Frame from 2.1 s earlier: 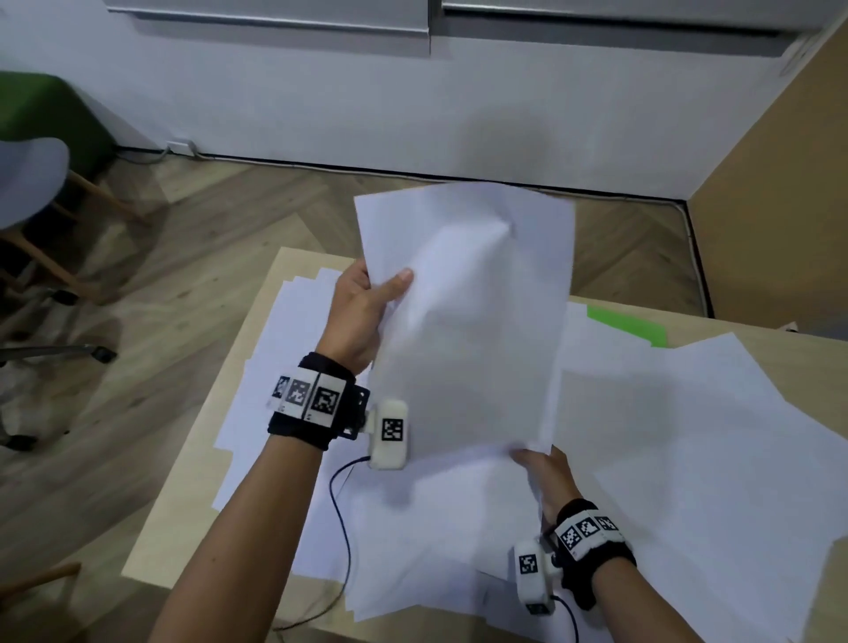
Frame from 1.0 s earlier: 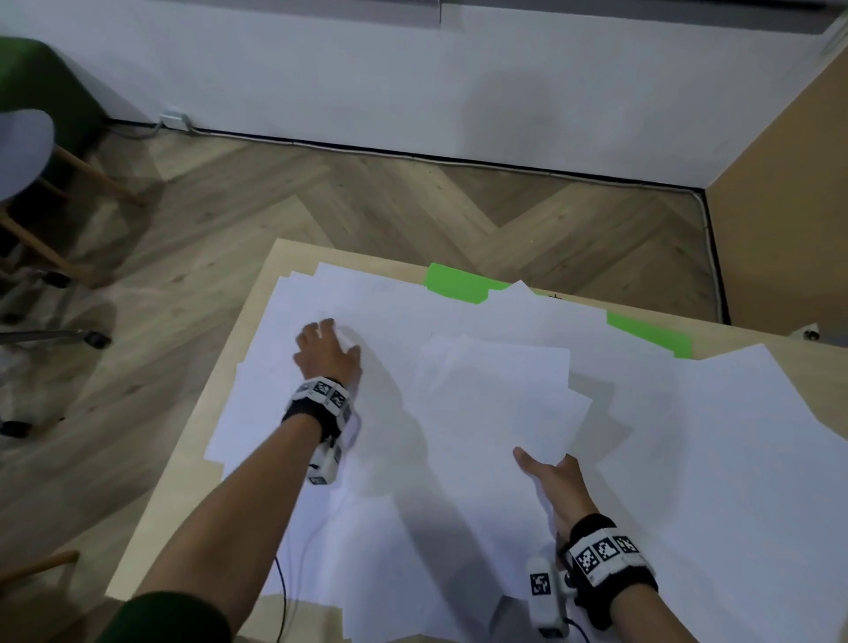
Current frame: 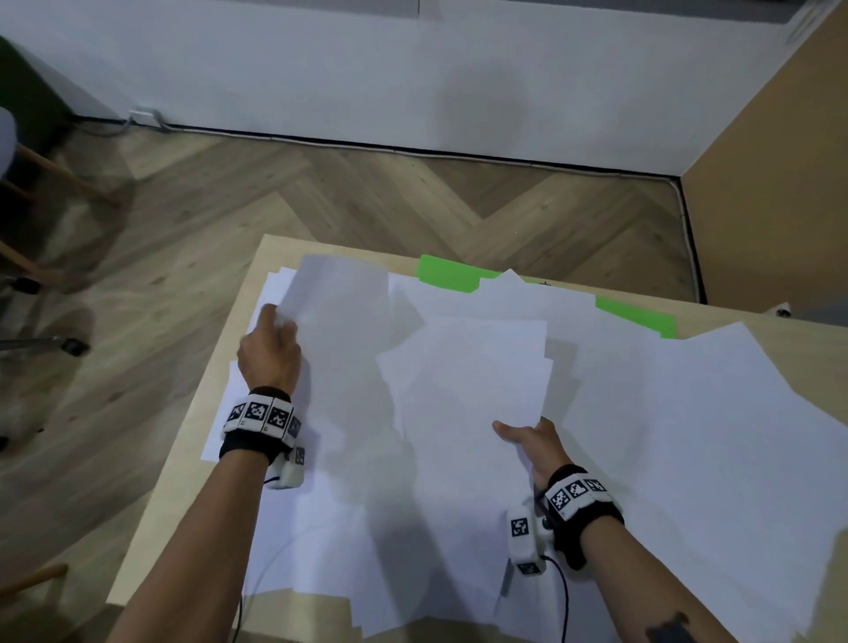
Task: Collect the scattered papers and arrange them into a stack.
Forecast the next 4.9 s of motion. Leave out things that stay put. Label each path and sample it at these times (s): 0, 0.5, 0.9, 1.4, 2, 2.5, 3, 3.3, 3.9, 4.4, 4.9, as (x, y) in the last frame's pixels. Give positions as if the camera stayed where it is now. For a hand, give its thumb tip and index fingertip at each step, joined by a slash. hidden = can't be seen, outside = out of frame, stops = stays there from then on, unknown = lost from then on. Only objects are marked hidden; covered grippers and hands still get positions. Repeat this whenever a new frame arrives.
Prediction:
stack of white papers: (470, 418) (507, 414) (479, 449) (529, 415) (616, 367) (593, 384) (563, 397) (544, 402) (542, 391) (615, 367) outside
white paper sheet: (342, 365) (411, 353) (477, 449) hidden hidden hidden hidden hidden hidden hidden hidden
left hand: (285, 327)/(279, 322) (357, 297)/(357, 284) (418, 401)/(420, 380) (486, 390)/(484, 359) (564, 349)/(562, 312) (555, 377)/(547, 352) (525, 411)/(520, 377) (514, 423)/(497, 381) (500, 421)/(493, 399) (571, 397)/(561, 384) (769, 383)/(764, 386)
right hand: (490, 419)/(516, 412) (498, 435)/(525, 421) (555, 403)/(539, 411) (574, 416)/(582, 390) (679, 378)/(689, 355) (640, 397)/(654, 384) (581, 431)/(606, 409) (577, 441)/(592, 414) (559, 450)/(572, 432) (616, 434)/(624, 419) (845, 495)/(847, 480)

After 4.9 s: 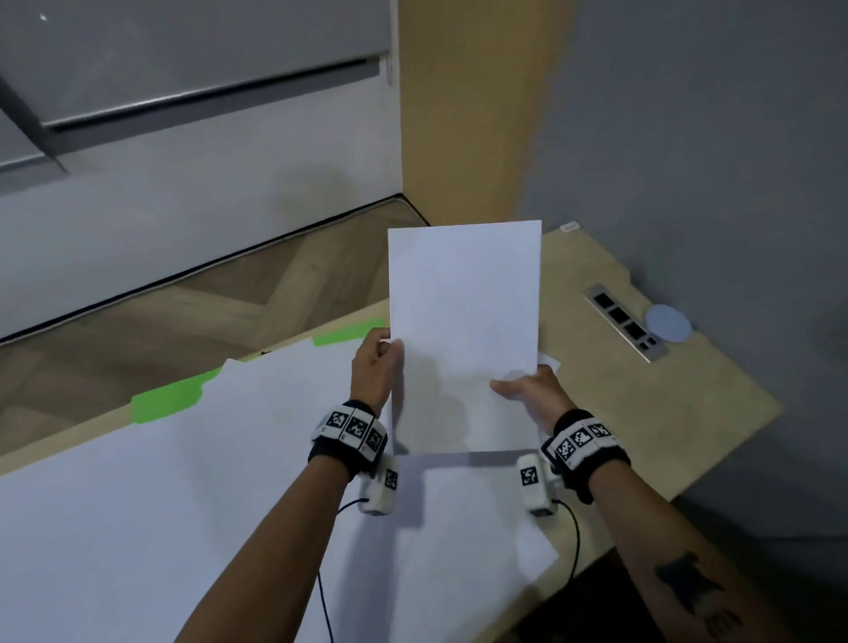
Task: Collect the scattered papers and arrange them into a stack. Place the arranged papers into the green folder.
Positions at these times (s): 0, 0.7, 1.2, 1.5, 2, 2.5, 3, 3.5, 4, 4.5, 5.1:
stack of white papers: (465, 339) (597, 361) (600, 376) (598, 373) (614, 371) stops
left hand: (399, 344)/(399, 348) (560, 371)/(558, 372) (572, 393)/(560, 392) (543, 373)/(543, 381) (433, 406)/(409, 391) (423, 424)/(389, 389) (416, 397)/(416, 391) (366, 366)/(384, 383) (391, 390)/(383, 382) (386, 362)/(381, 354) (404, 380)/(399, 382)
right hand: (489, 384)/(499, 369) (653, 362)/(648, 349) (655, 374)/(651, 353) (625, 347)/(630, 339) (455, 398)/(481, 354) (455, 408)/(480, 362) (453, 390)/(485, 359) (474, 375)/(476, 370) (486, 394)/(487, 388) (482, 402)/(485, 401) (485, 394)/(487, 391)

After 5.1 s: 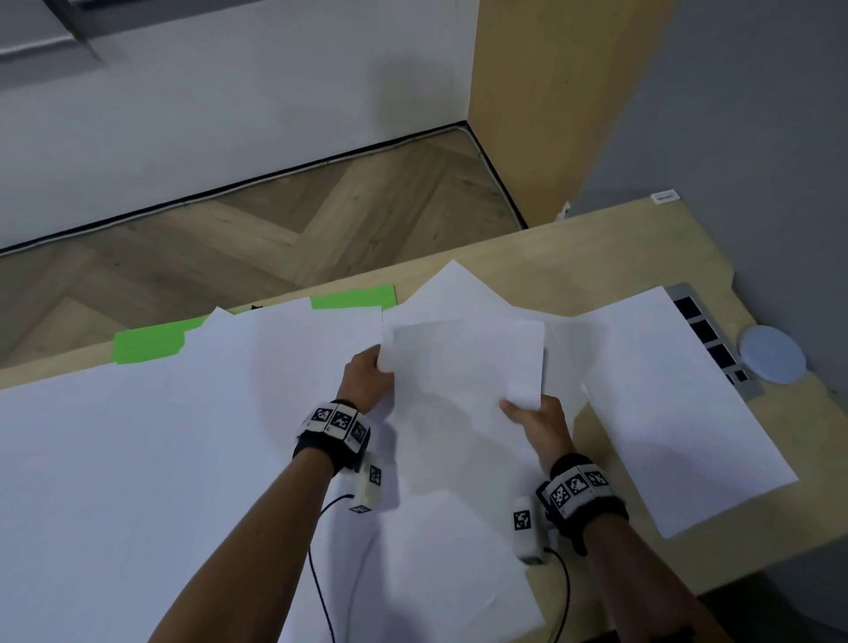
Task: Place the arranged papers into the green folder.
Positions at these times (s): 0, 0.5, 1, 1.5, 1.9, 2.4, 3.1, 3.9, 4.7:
stack of white papers: (464, 424) (456, 434) (516, 439) (457, 437) (461, 428) (475, 462) (473, 454) (464, 442) (453, 451)
white paper sheet: (417, 331) (370, 282) (444, 406) (456, 438) hidden hidden hidden hidden hidden
white paper sheet: hidden hidden hidden hidden hidden hidden (432, 373) (417, 375) (402, 244)
left hand: (402, 370)/(398, 370) (328, 263)/(329, 262) (392, 328)/(386, 327) (404, 390)/(399, 386) (367, 404)/(363, 381) (373, 433)/(356, 398) (438, 386)/(413, 338) (401, 353)/(404, 348) (346, 228)/(348, 238)
right hand: (499, 403)/(502, 399) (489, 410)/(493, 394) (495, 397)/(486, 400) (471, 426)/(478, 404) (493, 415)/(499, 402) (501, 425)/(502, 412) (503, 424)/(497, 412) (502, 419)/(504, 415) (492, 430)/(493, 425)

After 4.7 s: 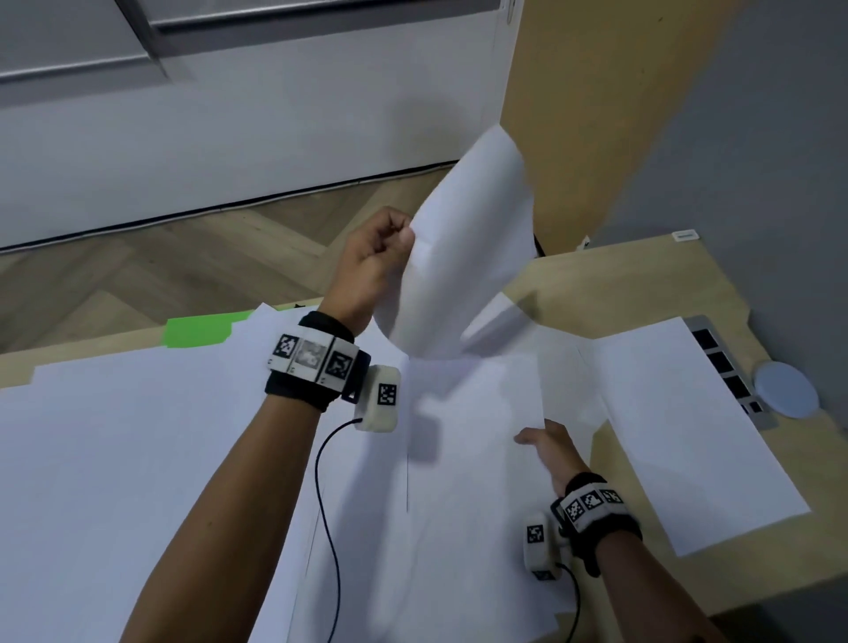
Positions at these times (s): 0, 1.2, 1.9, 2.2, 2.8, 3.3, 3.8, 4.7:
stack of white papers: (474, 457) (467, 455) (493, 428) (428, 449) (360, 488) (361, 475) (362, 463) (342, 486)
white paper sheet: (461, 252) (460, 455) hidden hidden hidden hidden hidden hidden
white paper sheet: hidden hidden (360, 444) (360, 444) (281, 491) (210, 337) (165, 341) (349, 484)
left hand: (413, 234)/(413, 243) (420, 356)/(425, 355) (291, 395)/(268, 383) (268, 413)/(215, 410) (224, 449)/(226, 433) (161, 317)/(160, 295) (127, 306)/(140, 297) (275, 412)/(281, 407)
right hand: (515, 439)/(516, 434) (481, 408)/(485, 408) (520, 403)/(516, 379) (444, 405)/(443, 383) (385, 452)/(392, 436) (384, 451)/(395, 440) (388, 449)/(406, 433) (404, 404)/(418, 417)

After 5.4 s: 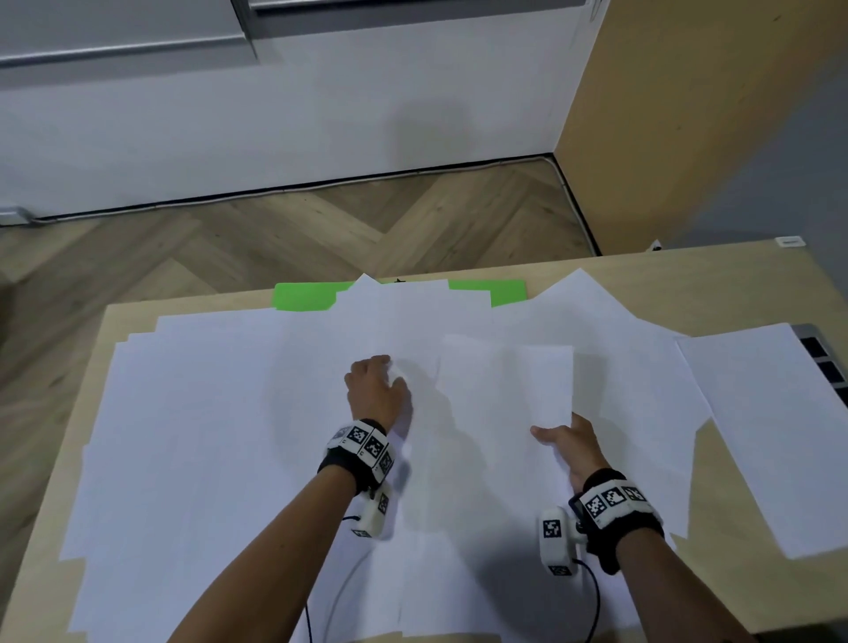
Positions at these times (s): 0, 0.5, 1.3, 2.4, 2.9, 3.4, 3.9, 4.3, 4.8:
stack of white papers: (501, 451) (508, 456) (479, 439) (538, 467) (493, 443) (478, 447) (482, 447) (482, 451) (527, 431)
white paper sheet: (424, 371) (424, 371) (452, 346) (471, 439) (493, 443) hidden hidden hidden hidden
white paper sheet: hidden hidden hidden hidden hidden (382, 449) (355, 399) (396, 276) (474, 422)
left hand: (399, 383)/(388, 364) (398, 351)/(377, 334) (410, 355)/(409, 346) (430, 374)/(427, 374) (447, 398)/(440, 402) (371, 430)/(364, 376) (322, 323)/(329, 322) (293, 190)/(303, 202) (419, 319)/(413, 329)
right hand: (530, 433)/(535, 414) (540, 438)/(550, 416) (515, 425)/(517, 403) (534, 392)/(526, 400) (510, 421)/(516, 404) (506, 424)/(514, 404) (508, 422)/(516, 404) (508, 418)/(515, 407) (515, 408)/(517, 405)

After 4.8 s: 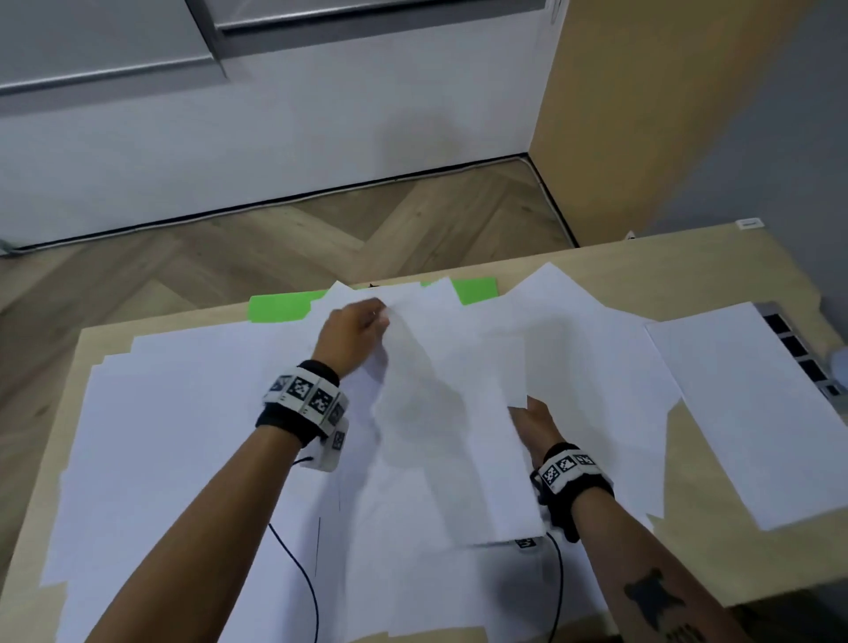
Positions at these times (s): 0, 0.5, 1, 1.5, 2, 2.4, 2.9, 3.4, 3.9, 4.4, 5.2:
stack of white papers: (504, 424) (456, 448) (467, 427) (459, 326) (437, 324) (436, 328) (434, 349) (454, 343) (578, 306) (734, 351) (760, 408)
white paper sheet: (444, 418) (443, 448) hidden hidden hidden hidden hidden hidden hidden hidden hidden
left hand: (385, 320)/(380, 330) (429, 350)/(435, 352) (416, 367)/(376, 333) (404, 330)/(404, 310) (392, 315)/(386, 284) (394, 340)/(380, 320) (393, 366)/(388, 354) (403, 379)/(406, 369) (515, 313)/(520, 303) (681, 362)/(662, 359) (712, 414)/(712, 420)
right hand: (490, 403)/(493, 399) (489, 386)/(493, 392) (489, 414)/(496, 396) (500, 314)/(505, 294) (484, 317)/(487, 303) (473, 331)/(491, 317) (475, 358)/(477, 346) (477, 370)/(486, 353) (612, 325)/(629, 305) (785, 377)/(786, 366) (831, 413)/(816, 388)

